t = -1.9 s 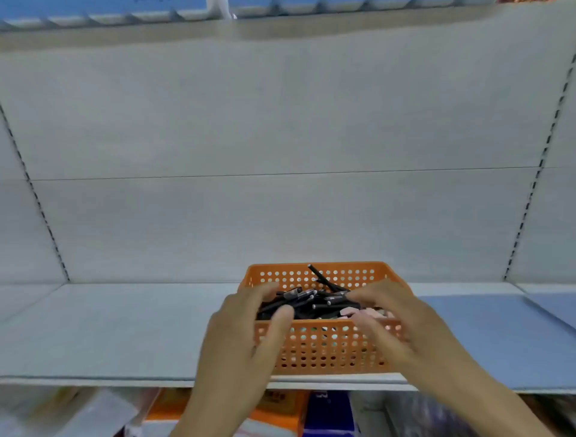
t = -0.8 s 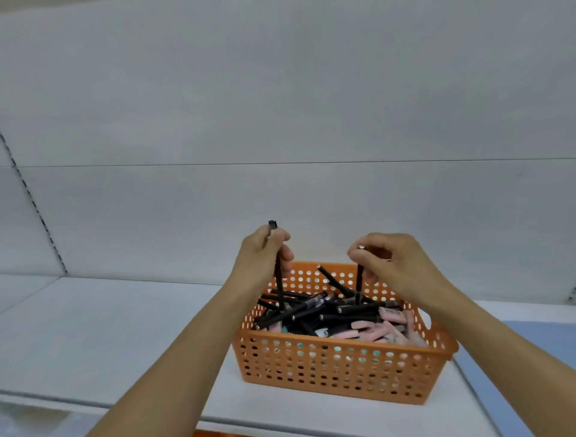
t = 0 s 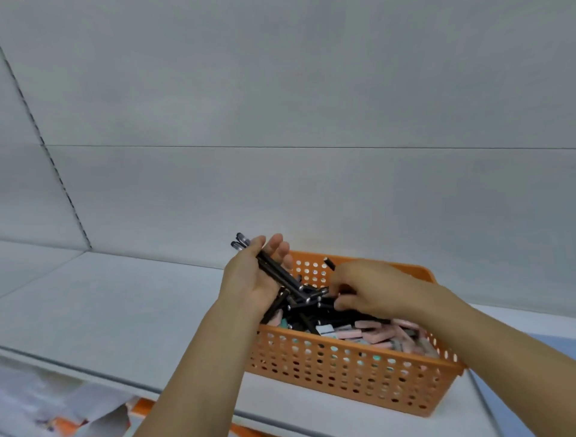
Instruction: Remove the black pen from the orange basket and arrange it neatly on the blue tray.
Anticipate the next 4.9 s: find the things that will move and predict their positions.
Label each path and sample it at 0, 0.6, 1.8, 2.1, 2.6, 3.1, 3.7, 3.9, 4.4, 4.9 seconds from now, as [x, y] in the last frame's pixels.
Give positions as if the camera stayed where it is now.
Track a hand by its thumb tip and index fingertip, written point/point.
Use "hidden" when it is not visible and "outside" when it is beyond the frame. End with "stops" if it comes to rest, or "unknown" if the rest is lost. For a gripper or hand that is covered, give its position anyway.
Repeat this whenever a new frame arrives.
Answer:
bunch of black pens: [270, 267] [284, 266] [249, 258] [258, 263] [257, 266] [294, 265] [290, 217] [282, 215] [242, 209] [423, 247]
left hand: [264, 239]/[275, 237] [302, 236]/[309, 240] [260, 233]/[269, 235] [266, 236]/[276, 239] [267, 237]/[277, 240] [306, 218]/[323, 231] [337, 198]/[322, 192] [325, 197]/[322, 203] [298, 187]/[315, 188] [415, 207]/[396, 203]
right hand: [332, 305]/[330, 295] [358, 210]/[354, 215] [342, 317]/[338, 306] [344, 313]/[334, 301] [336, 261]/[341, 257] [360, 228]/[361, 220] [348, 239]/[313, 233] [337, 239]/[300, 234] [283, 243]/[284, 266] [383, 289]/[397, 298]

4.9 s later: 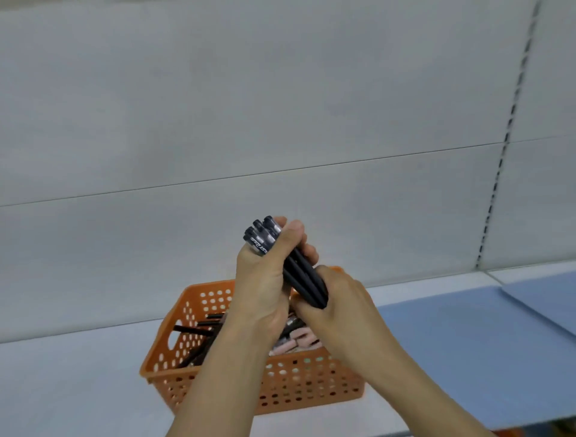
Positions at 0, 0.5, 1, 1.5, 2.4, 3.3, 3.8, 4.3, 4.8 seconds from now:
bunch of black pens: [287, 261] outside outside outside outside hidden hidden hidden hidden
bunch of black pens: hidden hidden hidden hidden hidden hidden [216, 293] [208, 291] [183, 312]
left hand: [301, 223]/[290, 221] [527, 230]/[500, 232] outside outside/[575, 322] [543, 326]/[517, 299] [254, 321]/[238, 319] [215, 263]/[227, 263] [195, 263]/[204, 261] [183, 264]/[185, 279]
right hand: [296, 297]/[306, 302] [535, 307]/[534, 289] outside outside [515, 297]/[493, 284] [270, 311]/[271, 304] [273, 255]/[270, 252] [242, 289]/[222, 261] [262, 316]/[259, 316]

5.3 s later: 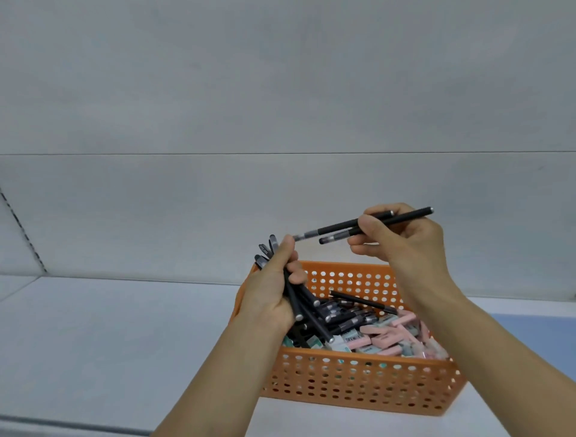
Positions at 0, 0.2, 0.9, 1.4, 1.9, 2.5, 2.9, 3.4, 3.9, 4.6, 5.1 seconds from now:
bunch of black pens: [292, 287] [294, 285] [254, 277] [252, 282] [276, 292] [308, 307] [297, 291] [261, 249] [266, 237] [467, 282] outside
left hand: [298, 235]/[300, 252] [288, 228]/[301, 242] [246, 238]/[258, 241] [254, 235]/[251, 246] [280, 244]/[284, 254] [307, 246]/[317, 260] [285, 240]/[295, 244] [258, 210]/[260, 215] [277, 205]/[278, 206] [464, 214]/[456, 210] outside
right hand: [363, 219]/[366, 213] [341, 238]/[342, 227] [318, 286]/[303, 285] [334, 316]/[339, 310] [355, 294]/[350, 298] [319, 242]/[320, 235] [311, 275]/[281, 254] [321, 228]/[278, 243] [302, 235]/[287, 225] [463, 328]/[470, 323] outside

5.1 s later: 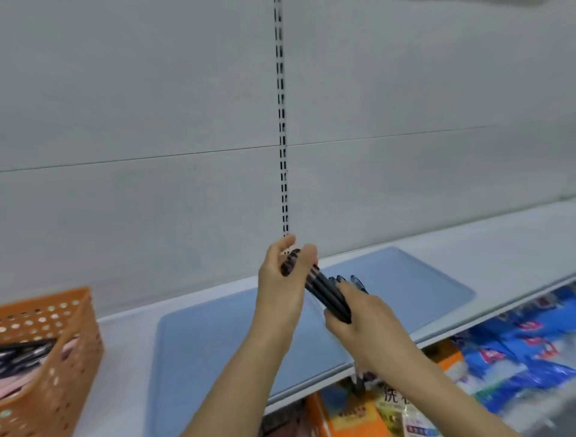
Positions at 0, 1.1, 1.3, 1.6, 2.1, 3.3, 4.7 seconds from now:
orange perforated basket: [32, 369] [32, 369] [32, 369] outside outside outside outside
bunch of black pens: [320, 287] [377, 296] [377, 296] hidden hidden hidden hidden
left hand: [310, 244]/[304, 238] [231, 317]/[216, 279] [95, 356]/[66, 347] [9, 419]/outside outside outside outside
right hand: [324, 308]/[333, 306] [311, 283]/[319, 270] [196, 305]/[203, 293] [102, 323]/[110, 316] [77, 343]/[79, 331] [20, 315]/[25, 310] outside

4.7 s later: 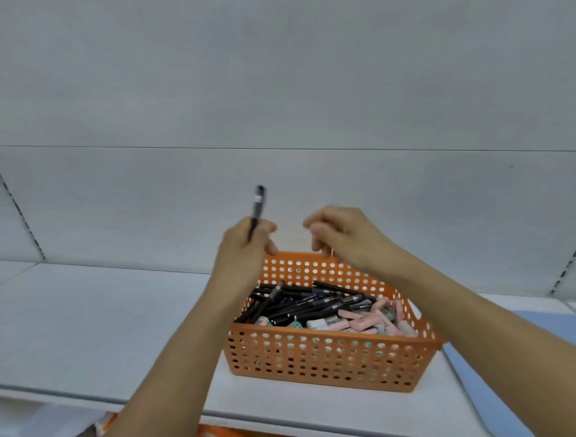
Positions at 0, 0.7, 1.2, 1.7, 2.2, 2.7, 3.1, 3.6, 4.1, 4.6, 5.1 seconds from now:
bunch of black pens: [255, 221] [267, 243] [237, 264] [276, 274] [230, 264] [244, 273] [270, 272] [273, 243] [219, 252] [234, 259] [285, 262]
left hand: [266, 224]/[279, 226] [272, 244]/[285, 250] [242, 241]/[253, 241] [280, 225]/[298, 248] [233, 237]/[249, 239] [251, 239]/[260, 248] [278, 223]/[287, 244] [294, 221]/[308, 225] [233, 223]/[238, 240] [253, 233]/[257, 252] [300, 228]/[312, 245]
right hand: [310, 226]/[299, 226] [297, 247]/[297, 232] [318, 292]/[316, 290] [295, 251]/[287, 243] [322, 310]/[309, 310] [323, 222]/[319, 220] [293, 272]/[273, 256] [331, 230]/[296, 230] [297, 310]/[288, 308] [304, 273]/[313, 273] [297, 264]/[288, 249]

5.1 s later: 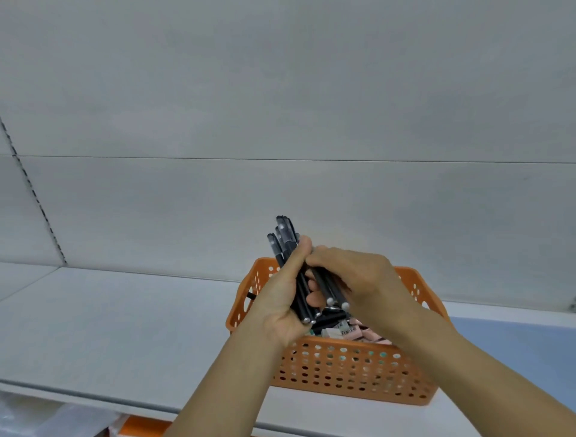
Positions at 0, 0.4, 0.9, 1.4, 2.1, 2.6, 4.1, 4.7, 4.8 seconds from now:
bunch of black pens: [301, 270] [282, 252] [338, 278] [530, 268] outside outside hidden hidden hidden
left hand: [316, 238]/[327, 255] [297, 227]/[306, 228] [374, 282]/[373, 295] [467, 264]/[520, 278] outside outside [303, 302]/[302, 295] [322, 319]/[320, 302] [327, 312]/[325, 307]
right hand: [313, 273]/[304, 258] [361, 244]/[328, 240] [314, 249]/[305, 259] [498, 241]/[512, 254] outside outside [349, 303]/[347, 296] [345, 308]/[338, 304] [347, 309]/[343, 306]

